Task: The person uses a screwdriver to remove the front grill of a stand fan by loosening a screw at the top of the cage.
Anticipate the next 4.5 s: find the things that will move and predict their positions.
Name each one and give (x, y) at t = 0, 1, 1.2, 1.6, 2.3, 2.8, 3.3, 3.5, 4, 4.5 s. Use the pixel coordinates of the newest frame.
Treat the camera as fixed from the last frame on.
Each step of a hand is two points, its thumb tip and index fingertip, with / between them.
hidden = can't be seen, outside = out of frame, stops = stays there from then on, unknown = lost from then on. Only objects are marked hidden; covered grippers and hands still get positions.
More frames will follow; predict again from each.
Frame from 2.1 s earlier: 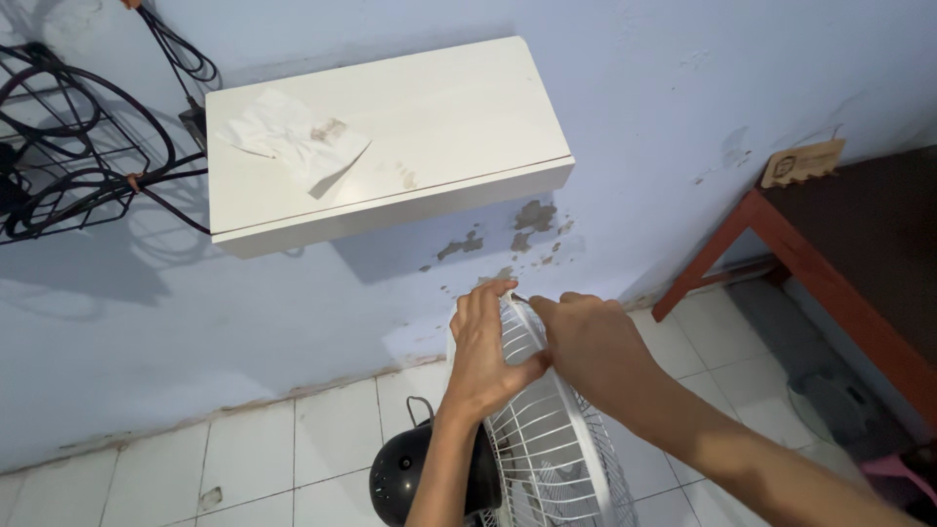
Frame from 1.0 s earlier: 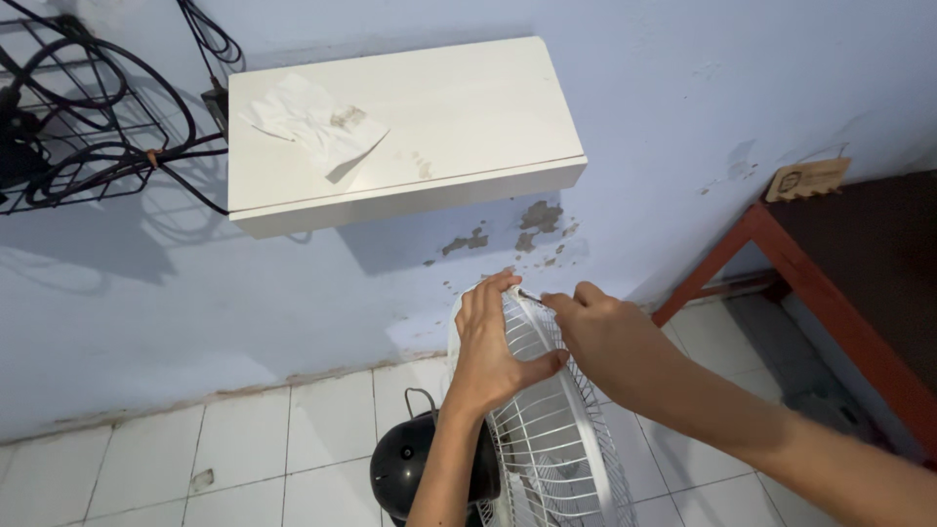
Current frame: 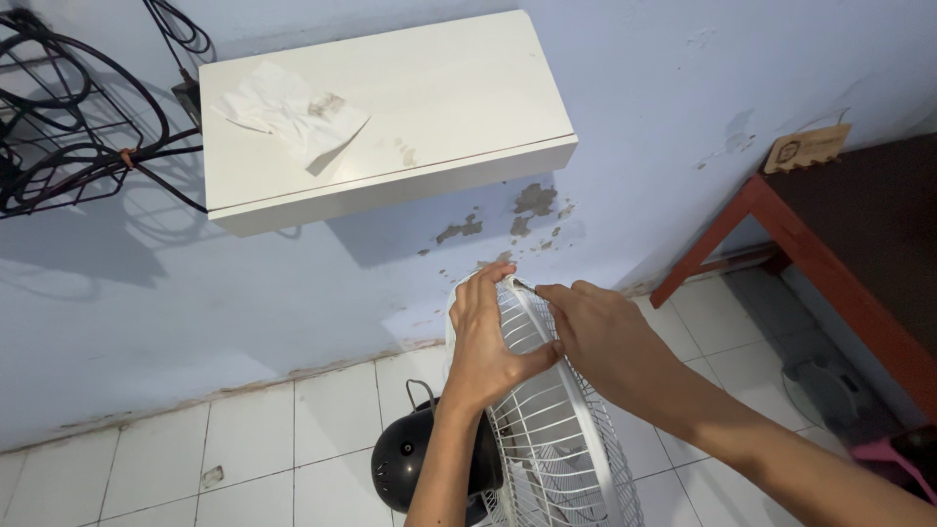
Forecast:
left hand: (556, 354)/(508, 268) (557, 358)/(508, 269) (554, 359)/(508, 271) (555, 361)/(509, 272) (557, 361)/(505, 272) (558, 365)/(504, 274) (565, 364)/(504, 273) (568, 363)/(504, 276) (566, 369)/(501, 272) (577, 397)/(500, 271)
right hand: (558, 314)/(543, 292) (557, 321)/(542, 291) (554, 321)/(542, 295) (556, 342)/(546, 303) (571, 338)/(541, 288) (551, 306)/(548, 286) (569, 327)/(567, 305) (551, 302)/(555, 305) (574, 331)/(560, 307) (563, 314)/(548, 289)

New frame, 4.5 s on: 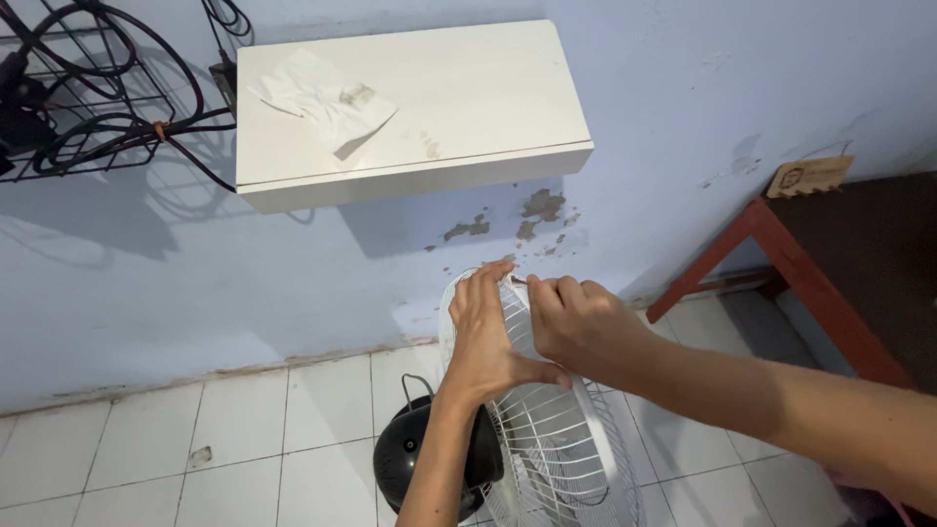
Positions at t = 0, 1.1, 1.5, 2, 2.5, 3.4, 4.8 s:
metal-shaft screwdriver: (523, 283) (523, 283) (524, 282) (534, 276) (541, 293) (522, 284) (531, 286)
right hand: (563, 307)/(551, 282) (562, 308)/(566, 306) (556, 298)/(562, 294) (558, 292)/(543, 295) (558, 307)/(539, 291) (563, 336)/(530, 278) (547, 288)/(552, 297)

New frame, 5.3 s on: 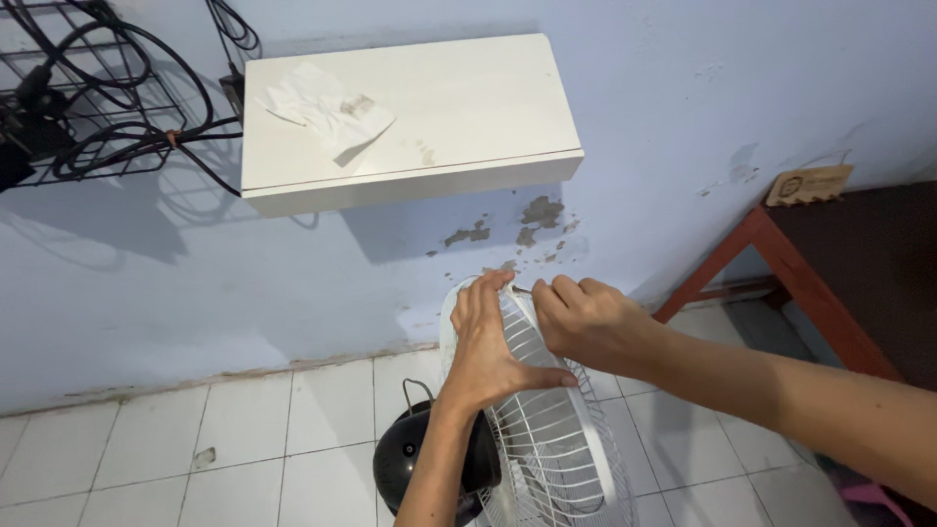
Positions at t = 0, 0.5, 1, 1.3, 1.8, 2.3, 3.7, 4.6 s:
right hand: (567, 308)/(576, 314) (561, 297)/(557, 293) (564, 312)/(554, 308) (553, 304)/(544, 305) (555, 299)/(543, 308) (570, 361)/(541, 298) (550, 293)/(537, 299) (556, 297)/(543, 298)

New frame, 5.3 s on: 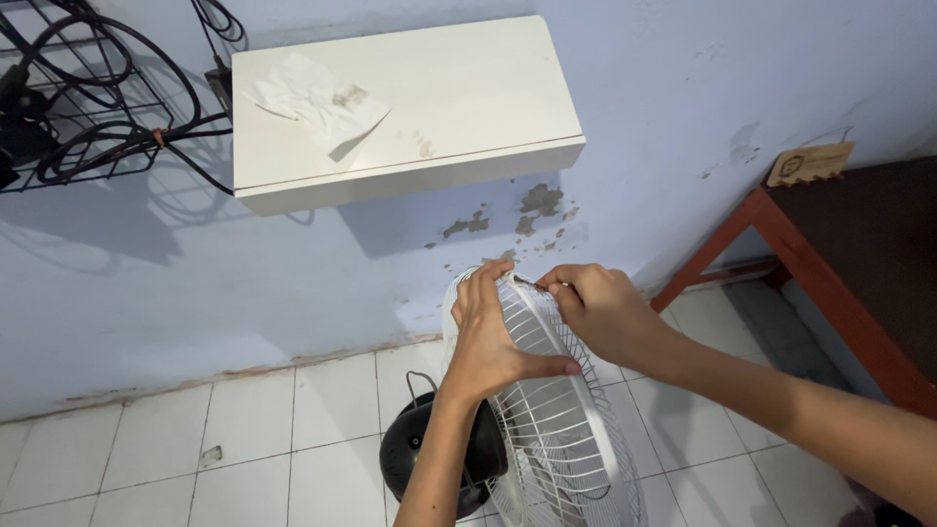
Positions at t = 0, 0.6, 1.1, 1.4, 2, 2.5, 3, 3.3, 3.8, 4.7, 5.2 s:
right hand: (558, 285)/(544, 287) (547, 286)/(536, 285) (564, 312)/(534, 275) (559, 303)/(539, 275) (558, 301)/(573, 298) (568, 297)/(561, 306) (565, 316)/(558, 300) (574, 341)/(550, 288) (553, 311)/(557, 297) (564, 289)/(550, 306) (560, 287)/(543, 308)

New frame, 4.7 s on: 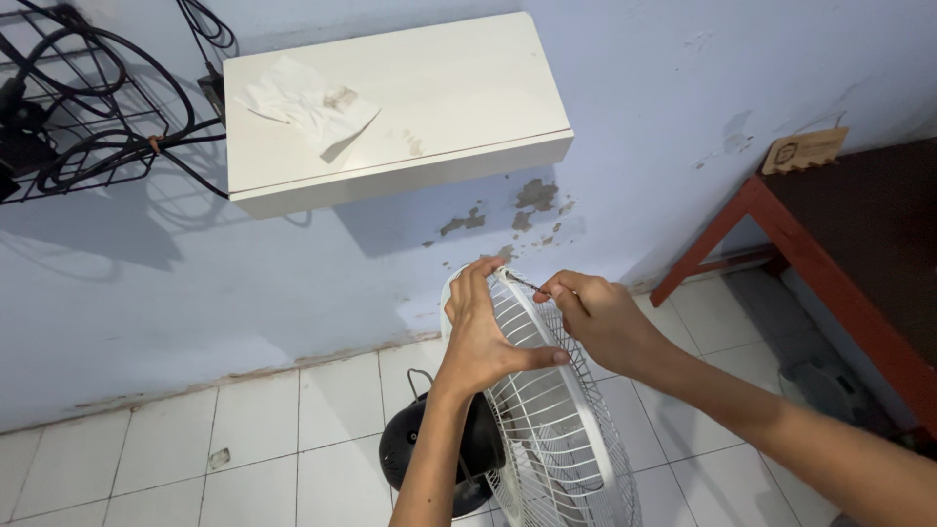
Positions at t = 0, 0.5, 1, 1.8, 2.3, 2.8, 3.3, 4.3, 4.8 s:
right hand: (557, 285)/(544, 302) (552, 283)/(537, 304) (550, 284)/(537, 299) (538, 295)/(538, 294) (554, 315)/(536, 283) (548, 291)/(536, 293) (549, 351)/(536, 293) (562, 310)/(553, 294) (547, 297)/(534, 295)

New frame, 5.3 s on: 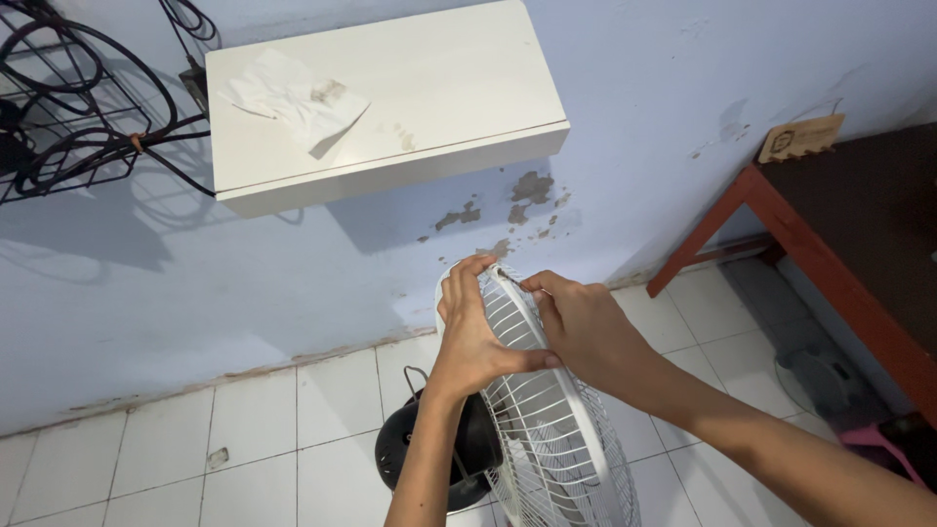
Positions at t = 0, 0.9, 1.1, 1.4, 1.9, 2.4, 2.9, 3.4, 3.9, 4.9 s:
right hand: (540, 293)/(528, 293) (541, 297)/(527, 294) (539, 295)/(527, 293) (532, 293)/(524, 291) (554, 343)/(525, 277) (548, 310)/(534, 281) (554, 301)/(541, 288) (542, 289)/(530, 286) (541, 299)/(530, 285) (550, 350)/(520, 274)

